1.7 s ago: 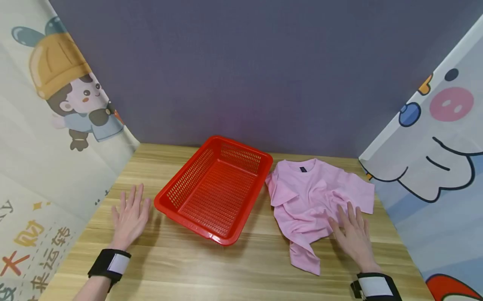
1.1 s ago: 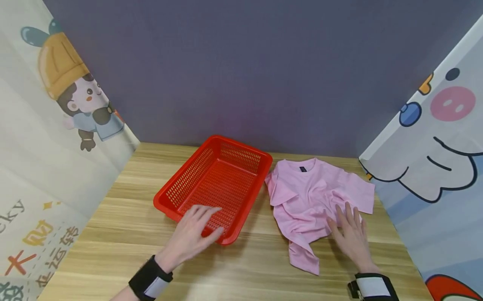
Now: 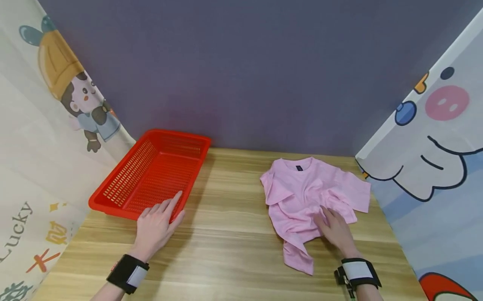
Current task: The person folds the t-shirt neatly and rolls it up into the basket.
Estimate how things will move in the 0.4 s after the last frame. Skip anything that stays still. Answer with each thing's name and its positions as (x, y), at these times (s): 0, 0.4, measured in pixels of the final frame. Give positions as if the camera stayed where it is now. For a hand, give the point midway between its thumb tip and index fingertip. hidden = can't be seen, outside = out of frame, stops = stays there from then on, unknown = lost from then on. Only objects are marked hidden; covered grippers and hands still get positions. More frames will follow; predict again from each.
red plastic basket: (155, 176) (138, 171)
left hand: (183, 206) (164, 197)

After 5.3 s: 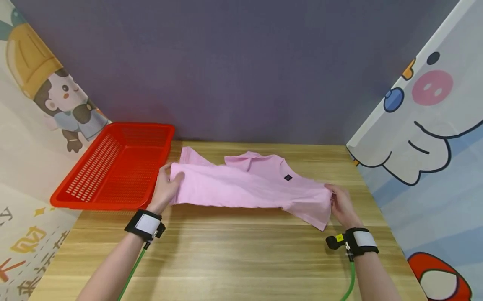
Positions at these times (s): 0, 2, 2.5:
pink t-shirt: (249, 186) (257, 178) hidden
left hand: (176, 169) (155, 118) unknown

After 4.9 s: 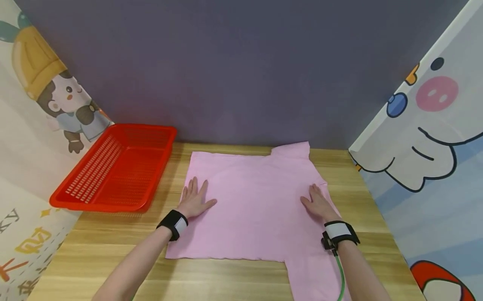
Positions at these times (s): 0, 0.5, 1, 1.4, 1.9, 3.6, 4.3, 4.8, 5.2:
left hand: (211, 192) (209, 197) (184, 242) (175, 253) (173, 261) (163, 251) (171, 219) (175, 209) (178, 206)
right hand: (310, 193) (319, 201) (332, 246) (340, 259) (344, 267) unknown

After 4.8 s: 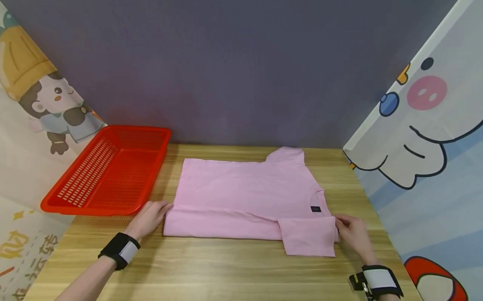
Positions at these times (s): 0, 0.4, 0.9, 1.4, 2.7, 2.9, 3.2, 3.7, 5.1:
pink t-shirt: (251, 202) (251, 202) (251, 201) (251, 201) (251, 200) (251, 200) (251, 200) (251, 200) (251, 213)
left hand: (171, 211) (174, 208) (187, 208) (197, 214) (197, 214) unknown
right hand: (338, 220) (334, 218) (337, 227) (332, 254) (307, 185) (311, 195) (307, 207) (300, 208) (305, 220)

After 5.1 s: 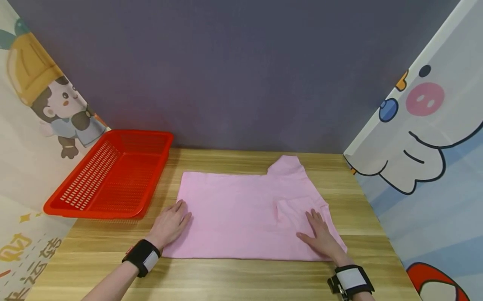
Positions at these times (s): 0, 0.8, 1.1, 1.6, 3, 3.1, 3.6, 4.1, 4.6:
left hand: (188, 211) (187, 196) (188, 185) (188, 182) (186, 175) (185, 174) (183, 178) (180, 188) (178, 199)
right hand: (305, 225) (308, 204) (306, 194) (304, 190) (309, 179) (309, 178) (311, 177) (314, 182) (317, 196)

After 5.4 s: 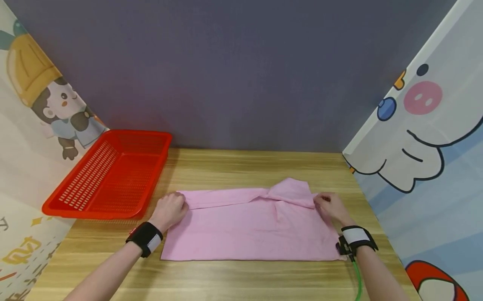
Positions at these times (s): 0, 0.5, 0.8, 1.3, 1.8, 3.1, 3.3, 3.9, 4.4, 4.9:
left hand: (184, 207) (198, 200) stops
right hand: (318, 200) (314, 185) (312, 183) (309, 186) (300, 176) (320, 203) (320, 198) (320, 191) (318, 200) (318, 228)

